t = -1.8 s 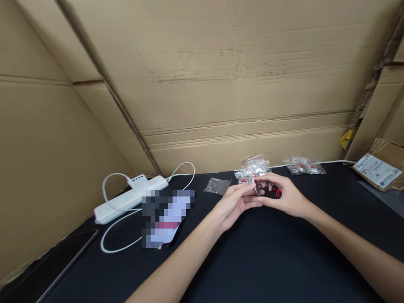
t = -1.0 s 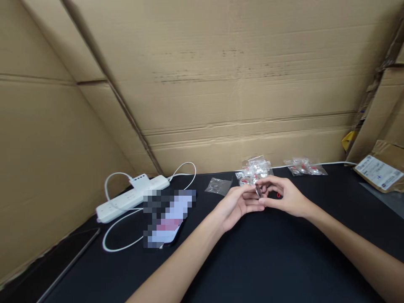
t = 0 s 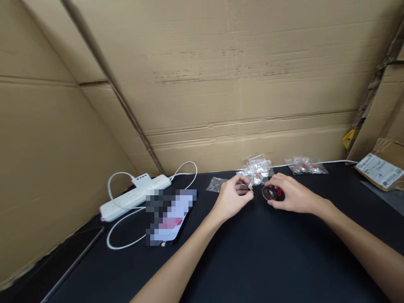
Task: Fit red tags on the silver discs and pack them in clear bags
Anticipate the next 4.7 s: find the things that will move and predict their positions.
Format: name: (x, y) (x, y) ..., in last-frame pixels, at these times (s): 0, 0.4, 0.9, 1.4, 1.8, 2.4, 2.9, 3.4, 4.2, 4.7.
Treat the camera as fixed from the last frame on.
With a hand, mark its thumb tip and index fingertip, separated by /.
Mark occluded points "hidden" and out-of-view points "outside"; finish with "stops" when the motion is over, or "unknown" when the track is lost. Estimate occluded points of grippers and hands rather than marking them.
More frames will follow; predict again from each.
silver disc: (242, 189) (252, 198) (252, 199) (250, 192) (254, 189) (257, 187) (260, 186) (260, 186) (262, 184) (264, 187)
silver disc: (269, 193) (268, 202) stops
red tag: (279, 193) (279, 192) (279, 192) (268, 183) (260, 184) (264, 187) (266, 186) (266, 186) (267, 184) (263, 187)
left hand: (255, 193)/(251, 185) (254, 204)/(256, 202) (254, 198)/(256, 194) (252, 188)/(249, 189) (258, 185)/(253, 186) (260, 186)/(256, 185) (262, 188)/(260, 185) (263, 190)/(261, 185) (265, 190)/(261, 182) (268, 196)/(265, 185)
right hand: (269, 201)/(264, 191) (267, 208)/(266, 197) (284, 192)/(280, 194) (270, 186)/(266, 186) (264, 187)/(257, 185) (265, 188)/(259, 188) (265, 187)/(260, 188) (266, 186)/(261, 189) (266, 185)/(261, 187) (269, 189)/(263, 191)

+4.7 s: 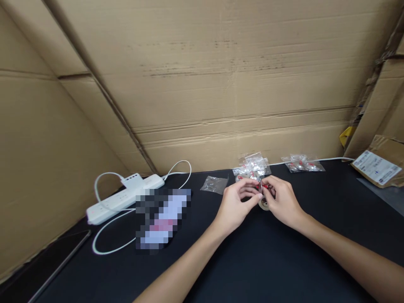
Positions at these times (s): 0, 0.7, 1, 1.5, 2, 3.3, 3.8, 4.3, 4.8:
silver disc: (260, 187) (256, 190) (252, 185) (258, 188) (258, 192) (248, 202) (247, 205) (246, 210) (245, 214)
silver disc: (264, 203) (264, 203) (264, 203) (264, 203) (264, 203) (264, 203) (266, 203) (260, 199) (258, 194)
red tag: (259, 187) (260, 188) (256, 184) (253, 187) (255, 194) (246, 204) (246, 207) (245, 211) (245, 215)
red tag: hidden hidden hidden hidden (274, 190) (276, 191) (268, 198) (265, 193) (260, 190)
left hand: (264, 196)/(261, 185) (258, 186)/(258, 195) (254, 182)/(253, 192) (252, 185)/(249, 194) (248, 182)/(248, 193) (243, 195)/(245, 201) (266, 204)/(264, 195) (254, 193)/(256, 195) (257, 186)/(256, 190)
right hand: (265, 189)/(259, 191) (260, 189)/(256, 192) (254, 195)/(251, 180) (256, 195)/(252, 178) (258, 202)/(253, 187) (279, 189)/(280, 193) (268, 198)/(266, 201) (263, 196)/(261, 201) (262, 189)/(259, 192)

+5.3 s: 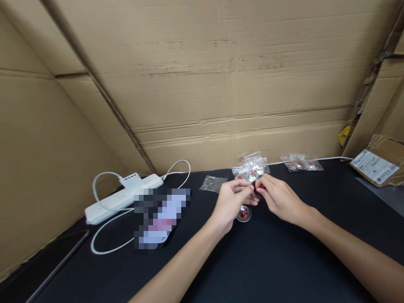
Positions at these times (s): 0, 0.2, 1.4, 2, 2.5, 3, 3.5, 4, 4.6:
silver disc: (244, 213) (244, 213) (244, 213) (244, 213) (244, 212) (248, 197) (245, 188) (244, 186) (251, 189)
silver disc: (254, 189) (253, 189) (255, 185) (267, 179) (266, 181) (265, 179) (266, 178) (265, 180) (267, 177)
red tag: (243, 214) (243, 214) (243, 214) (243, 214) (245, 213) (249, 197) (245, 188) (244, 186) (250, 189)
red tag: (261, 186) (260, 187) (253, 188) (270, 180) (266, 181) (265, 180) (265, 178) (265, 180) (268, 176)
left hand: (258, 186)/(254, 187) (258, 186)/(254, 188) (255, 187)/(247, 187) (244, 189)/(243, 190) (249, 213)/(247, 211) (255, 195)/(250, 194) (251, 185)/(252, 187) (251, 185)/(250, 185) (246, 182)/(255, 186)
right hand: (262, 189)/(258, 192) (261, 190)/(258, 193) (255, 197)/(252, 177) (262, 183)/(267, 179) (263, 183)/(261, 177) (264, 180)/(261, 175) (265, 177)/(262, 173) (264, 180)/(261, 175) (269, 173)/(264, 171)

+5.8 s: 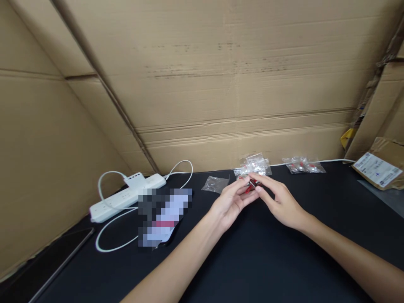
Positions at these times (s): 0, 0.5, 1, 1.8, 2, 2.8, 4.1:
silver disc: (251, 186) (259, 185) (254, 181) (254, 180) (255, 179) (257, 181) (263, 175)
silver disc: (253, 183) (260, 182) (255, 179) (256, 178) (256, 177) (257, 179) (263, 173)
red tag: (249, 189) (258, 188) (257, 184) (258, 182) (258, 182) (261, 183) (266, 177)
red tag: (253, 181) (260, 179) hidden hidden hidden hidden (269, 172)
clear plastic bag: (215, 184) (215, 184) (215, 184) (215, 184) (215, 184) (215, 184) (222, 181)
left hand: (249, 179)/(251, 177) (254, 180)/(258, 180) (247, 175)/(253, 178) (247, 175)/(252, 176) (247, 175)/(252, 177) (250, 177)/(254, 178) (235, 175)/(236, 175)
right hand: (257, 189)/(249, 173) (257, 190)/(252, 178) (258, 188)/(256, 178) (259, 186)/(261, 176) (260, 184)/(263, 175) (261, 187)/(262, 179) (268, 176)/(269, 174)

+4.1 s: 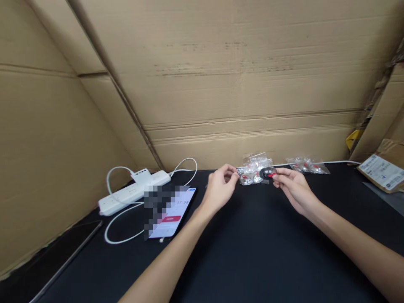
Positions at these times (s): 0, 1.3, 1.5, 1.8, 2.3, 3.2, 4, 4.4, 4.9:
silver disc: (267, 174) (256, 190) (262, 183) (258, 187) (259, 189) (259, 195) (256, 191) (254, 186) (256, 197)
silver disc: (268, 173) (257, 189) (262, 181) (259, 185) (260, 188) (259, 194) (257, 191) (254, 185) (256, 196)
red tag: (270, 176) (261, 190) (265, 185) (263, 189) (264, 189) hidden hidden hidden hidden
red tag: (273, 171) (262, 187) (267, 182) (265, 185) (265, 186) (262, 192) (260, 192) (258, 194) (256, 196)
clear plastic bag: (227, 178) (249, 191) (252, 187) (256, 190) (255, 193) (257, 197) (256, 195) (255, 186) (258, 193)
left hand: (240, 174)/(240, 173) (252, 197)/(251, 182) (251, 194)/(252, 180) (255, 198)/(259, 181) (261, 197)/(263, 185) (264, 202)/(268, 193) (265, 196)/(268, 189) (262, 187)/(256, 179) (258, 182)/(254, 179)
right hand: (272, 176)/(273, 174) (261, 190)/(261, 186) (266, 184)/(267, 182) (264, 187)/(264, 186) (265, 189)/(263, 187) (262, 194)/(261, 191) (263, 193)/(262, 192) (267, 177)/(270, 172) (264, 182)/(266, 188)

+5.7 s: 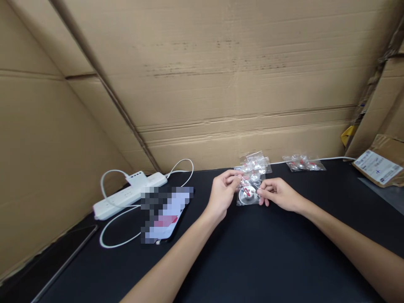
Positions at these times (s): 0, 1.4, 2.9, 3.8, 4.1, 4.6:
silver disc: (247, 195) (248, 195) (258, 200) (259, 205) (256, 206) (254, 205)
silver disc: (247, 194) (249, 195) (258, 199) (260, 205) (257, 205) (254, 204)
red tag: (248, 194) (249, 194) (260, 198) (260, 203) (257, 203) (254, 202)
clear plastic bag: (249, 190) (251, 190) (260, 195) (261, 204) (258, 204) (255, 204)
left hand: (246, 175)/(245, 174) (246, 174)/(244, 175) (253, 186)/(253, 181) (258, 191)/(258, 199) (257, 192)/(257, 200) (254, 192)/(249, 201)
right hand: (256, 191)/(260, 198) (259, 187)/(259, 185) (258, 190)/(258, 182) (258, 192)/(258, 192) stops

